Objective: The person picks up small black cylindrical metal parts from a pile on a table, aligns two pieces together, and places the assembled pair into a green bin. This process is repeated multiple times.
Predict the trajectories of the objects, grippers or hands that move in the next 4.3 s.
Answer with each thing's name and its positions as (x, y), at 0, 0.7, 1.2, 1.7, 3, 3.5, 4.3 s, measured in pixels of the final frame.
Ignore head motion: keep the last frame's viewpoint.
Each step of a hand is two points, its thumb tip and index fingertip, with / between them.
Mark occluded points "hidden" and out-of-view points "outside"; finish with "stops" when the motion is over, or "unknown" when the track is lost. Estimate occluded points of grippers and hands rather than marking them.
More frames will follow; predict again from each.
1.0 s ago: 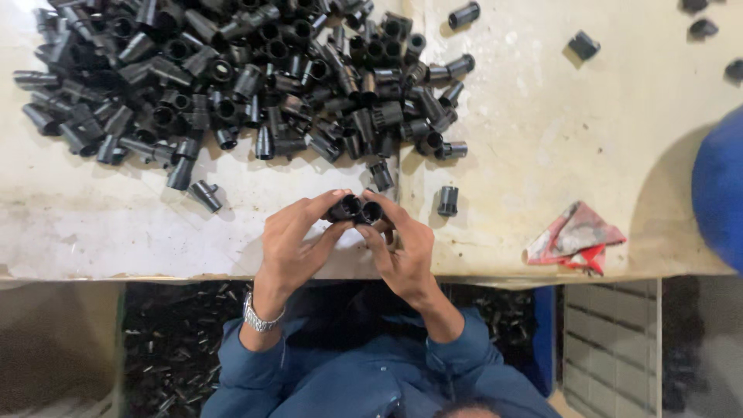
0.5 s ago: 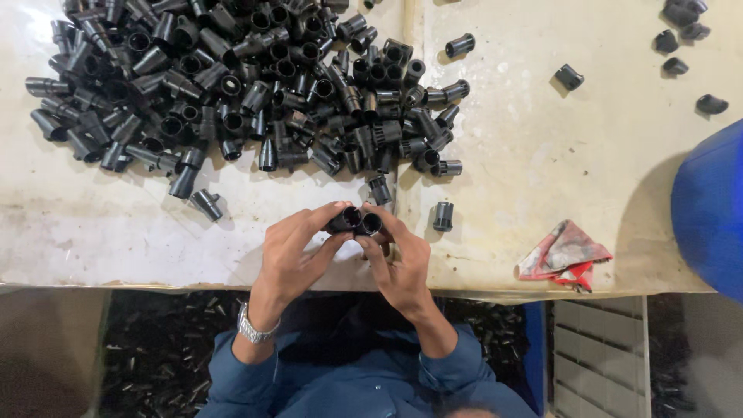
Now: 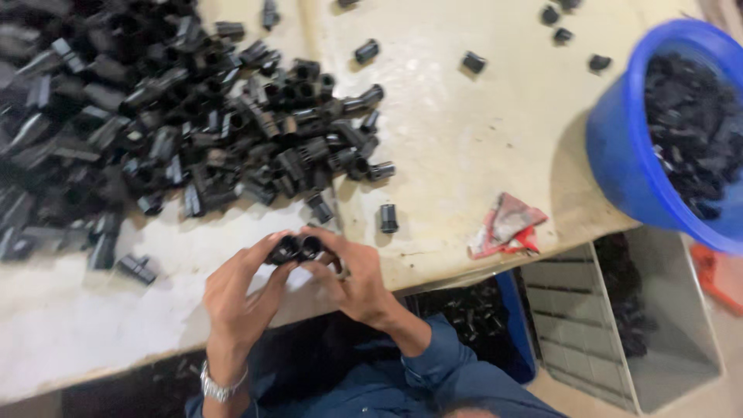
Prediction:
black cylindrical socket part: (284, 248) (276, 250) (276, 247) (278, 245) (267, 250) stops
black cylindrical part with shiny center: hidden (379, 251) (342, 249) (308, 259) (301, 268) (303, 263) (311, 273)
left hand: (290, 260)/(273, 231) (286, 258)/(267, 234) (287, 257)/(265, 229) (285, 255)/(266, 228) (280, 259)/(252, 234) stops
right hand: (311, 265)/(311, 230) (373, 255)/(390, 223) (342, 274)/(339, 240) (309, 275)/(304, 245) (304, 275)/(296, 243) (302, 274)/(296, 243) (311, 284)/(307, 257)

